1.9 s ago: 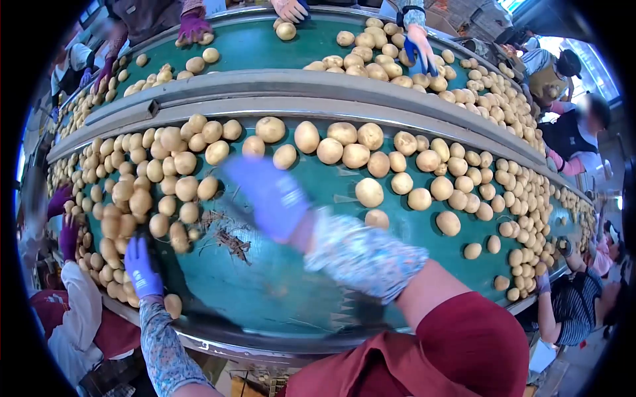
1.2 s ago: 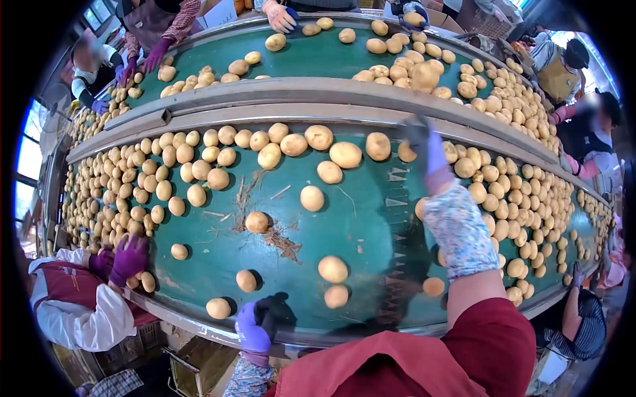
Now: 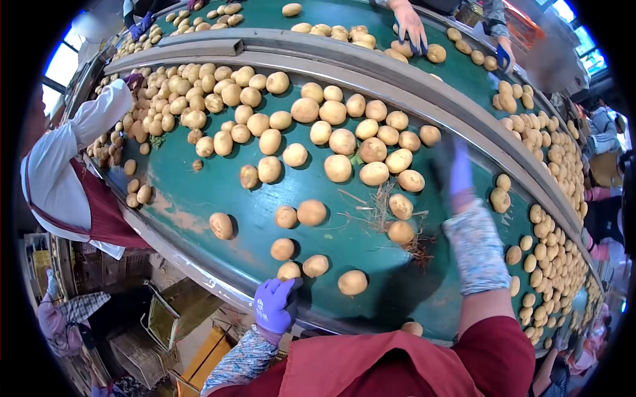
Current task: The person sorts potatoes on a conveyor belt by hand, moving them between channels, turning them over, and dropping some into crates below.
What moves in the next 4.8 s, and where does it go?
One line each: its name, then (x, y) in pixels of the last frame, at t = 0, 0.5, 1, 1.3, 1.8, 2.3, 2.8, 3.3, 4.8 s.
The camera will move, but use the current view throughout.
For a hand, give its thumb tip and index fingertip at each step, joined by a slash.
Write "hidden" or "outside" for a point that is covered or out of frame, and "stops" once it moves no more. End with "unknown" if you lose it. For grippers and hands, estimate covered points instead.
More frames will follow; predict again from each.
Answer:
heap of potatoes: hidden hidden hidden (549, 304) (533, 295) (495, 292) (308, 229) (153, 160) (90, 140)
left hand: (291, 293)/(296, 279) (252, 267)/(248, 253) (356, 322)/(364, 303) (405, 337)/(424, 327) (395, 323)/(403, 310) (417, 360)/(433, 352) (368, 339)/(382, 333) (223, 253)/(235, 242) (100, 194)/(98, 180)
right hand: (442, 147)/(442, 139) (454, 257)/(468, 248) (478, 340)/(486, 330) (504, 344)/(503, 343) (510, 328)/(510, 329) (515, 285)/(522, 269) (370, 202)/(382, 172) (189, 139)/(194, 118) (119, 102)/(128, 91)

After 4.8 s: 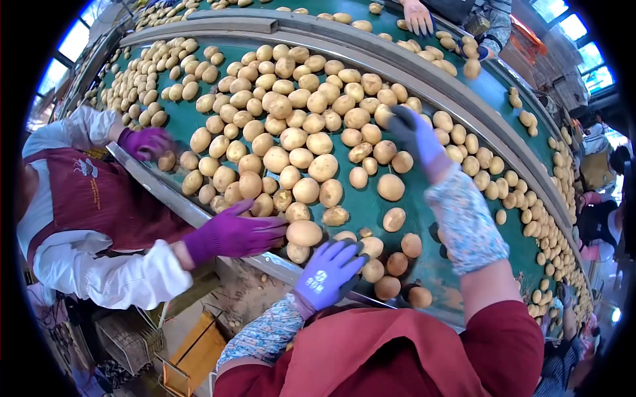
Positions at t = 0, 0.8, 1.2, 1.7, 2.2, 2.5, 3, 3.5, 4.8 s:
handful of blemished potatoes: hidden hidden hidden hidden (335, 153) (320, 109) (312, 141) (199, 140) (108, 122)
oval yellow potato: hidden hidden hidden hidden hidden hidden (172, 167) (164, 135) hidden
left hand: (353, 275)/(363, 256) (309, 199)/(323, 192) (246, 149)/(239, 125) (289, 246)/(298, 220) (213, 157)/(212, 138) (205, 160)/(206, 146) (168, 172)/(178, 161) (158, 130)/(175, 128) (108, 122)/(106, 126)
right hand: (392, 126)/(394, 112) (459, 136)/(467, 128) (398, 268)/(421, 255) (302, 181)/(304, 156) (326, 158)/(342, 141) (308, 117)/(320, 102) (305, 143)/(313, 130) (196, 142)/(206, 125) (185, 163)/(197, 159)

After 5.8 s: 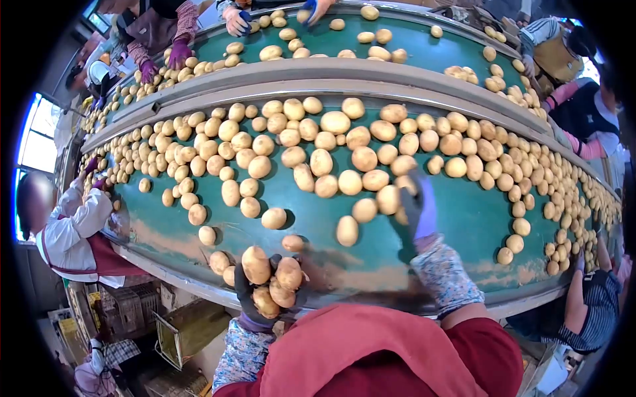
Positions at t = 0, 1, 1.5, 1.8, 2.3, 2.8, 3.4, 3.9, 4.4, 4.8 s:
handful of blemished potatoes: (271, 282) (175, 243) (163, 240) (151, 239) (141, 232) (114, 224) (112, 219) (109, 218) (98, 212) (94, 208)
large yellow potato: hidden hidden (265, 165) (225, 127) hidden hidden hidden hidden hidden hidden
left hand: (276, 271)/(282, 261) (161, 226)/(178, 224) (148, 228)/(158, 220) (139, 229)/(146, 225) (136, 224)/(141, 219) (108, 214)/(118, 212) (105, 216)/(113, 209) (109, 214)/(110, 208) (100, 209)/(97, 200) (96, 203)/(96, 200)
right hand: (401, 191)/(410, 175) (340, 92)/(346, 94) (262, 158)/(264, 139) (227, 121)/(236, 107) (198, 150)/(199, 132) (158, 159)/(157, 144) (148, 152)/(154, 140) (160, 144)/(167, 133) (140, 157)/(143, 144) (135, 137)/(141, 128)

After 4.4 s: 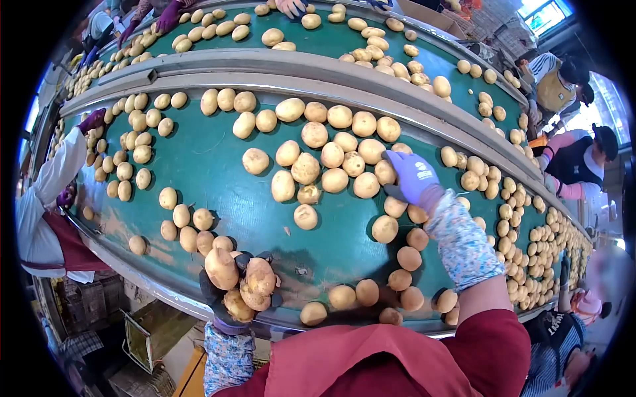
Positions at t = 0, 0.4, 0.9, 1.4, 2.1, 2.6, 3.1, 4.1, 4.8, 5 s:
handful of blemished potatoes: (241, 283) (200, 267) (171, 297) (178, 305) outside outside outside (76, 311) hidden hidden
left hand: (247, 275)/(226, 249) (212, 253)/(203, 242) (195, 289)/(180, 268) (148, 290)/(186, 279) outside (344, 324)/(362, 316) (173, 238)/(184, 229) (76, 314)/(77, 313) (63, 245)/(68, 243) (56, 211)/(60, 203)
right hand: (391, 178)/(389, 154) (398, 139)/(399, 126) (445, 269)/(459, 261) (272, 284)/(288, 243) outside outside outside (67, 292)/(61, 282) (196, 258)/(214, 251) (292, 286)/(323, 287)

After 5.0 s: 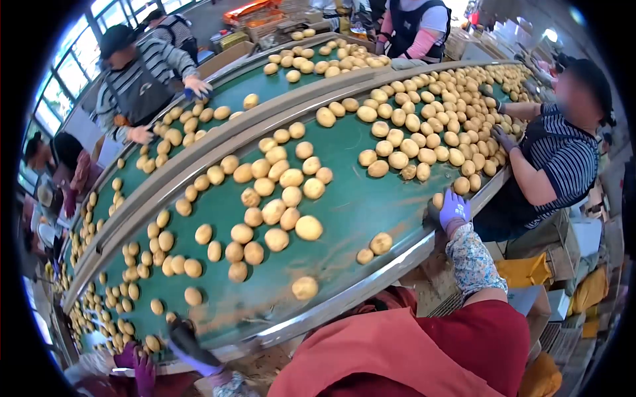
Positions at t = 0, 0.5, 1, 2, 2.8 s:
heap of potatoes: (417, 144) (417, 144) (274, 246) (263, 256) (116, 333)
left hand: (184, 329)/(182, 320) (341, 295)/(345, 279) (191, 309)/(180, 294) (307, 320)/(312, 316) (135, 353)/(137, 349)
right hand: (435, 202)/(446, 189) (339, 171)/(334, 169) (317, 272)/(303, 243) (292, 212)/(301, 189) (114, 304)/(114, 300)

